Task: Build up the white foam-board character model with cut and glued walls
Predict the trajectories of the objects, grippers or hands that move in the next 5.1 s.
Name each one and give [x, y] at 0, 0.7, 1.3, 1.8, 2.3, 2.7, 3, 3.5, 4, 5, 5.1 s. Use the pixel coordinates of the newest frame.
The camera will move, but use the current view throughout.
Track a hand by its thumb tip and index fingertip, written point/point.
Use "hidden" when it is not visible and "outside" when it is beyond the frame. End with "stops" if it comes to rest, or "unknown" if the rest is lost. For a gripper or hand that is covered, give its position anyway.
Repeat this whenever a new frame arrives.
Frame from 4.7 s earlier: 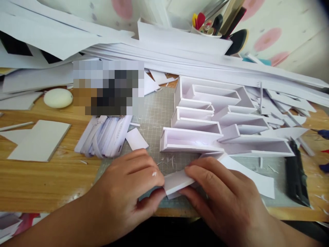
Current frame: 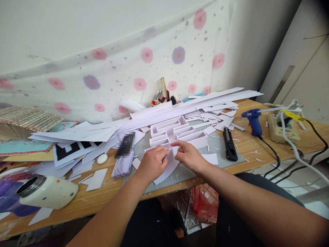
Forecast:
right hand: [176, 158]/[170, 148] [180, 165]/[171, 152] [178, 157]/[166, 148] [179, 156]/[172, 147] [178, 159]/[172, 153] [180, 150]/[178, 151] [179, 155]/[173, 150] [177, 160]/[171, 151] [172, 167]/[168, 166] [177, 160]/[173, 153] [177, 159]/[174, 153]

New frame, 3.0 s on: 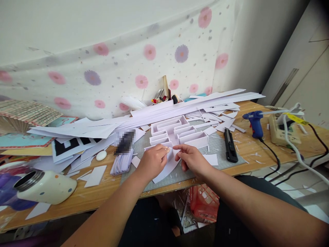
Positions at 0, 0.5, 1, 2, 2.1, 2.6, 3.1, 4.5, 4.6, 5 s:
curved white foam-board wall strip: [164, 167] [164, 167] [163, 167] [164, 166] [163, 166] [162, 163] [166, 167] [165, 161] [166, 160] [166, 157]
left hand: [165, 153]/[172, 151] [165, 153]/[172, 152] [164, 154]/[172, 151] [165, 154]/[172, 152] [165, 154]/[172, 151] [140, 156]/[144, 155] [144, 164]/[147, 153] [162, 154]/[168, 153] [163, 153]/[169, 150] [162, 153]/[168, 146]
right hand: [179, 155]/[173, 149] [177, 159]/[171, 150] [171, 166]/[168, 165] [177, 159]/[173, 152] [177, 158]/[174, 152] [178, 158]/[175, 151] [176, 156]/[173, 150] [177, 159]/[174, 156] [177, 162]/[174, 160] [174, 167]/[169, 163]

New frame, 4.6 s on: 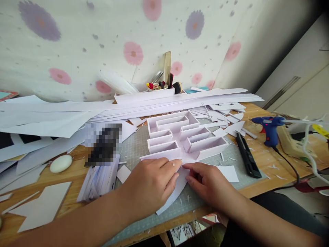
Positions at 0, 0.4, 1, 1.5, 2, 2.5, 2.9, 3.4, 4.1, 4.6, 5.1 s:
curved white foam-board wall strip: [176, 178] [176, 173] [175, 174] [176, 173] [167, 184] [169, 183] [165, 184] [164, 183] [165, 180] [166, 182] [160, 189]
left hand: [177, 172]/[183, 164] [175, 170]/[180, 157] [173, 170]/[179, 159] [167, 173]/[176, 160] [169, 163]/[171, 170] [163, 157]/[175, 161] [161, 158]/[179, 165] [161, 158]/[180, 165] [161, 159]/[180, 165] [163, 160]/[180, 167] [164, 160]/[181, 168]
right hand: [188, 177]/[182, 174] [187, 188]/[178, 180] [186, 185]/[179, 180] [185, 186]/[175, 176] [184, 187]/[180, 168] [181, 188]/[180, 169] [178, 187]/[175, 169] [182, 190]/[173, 172] [189, 175]/[181, 157] [190, 176]/[181, 159] [173, 196]/[160, 184]

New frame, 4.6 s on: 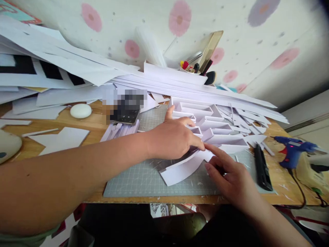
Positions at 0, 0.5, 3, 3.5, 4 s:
left hand: [188, 140]/[204, 152] [190, 140]/[204, 153] [192, 151]/[185, 152] [191, 152]/[182, 153] [197, 158]/[195, 155]
right hand: [209, 164]/[203, 145] [196, 175]/[190, 160] unknown

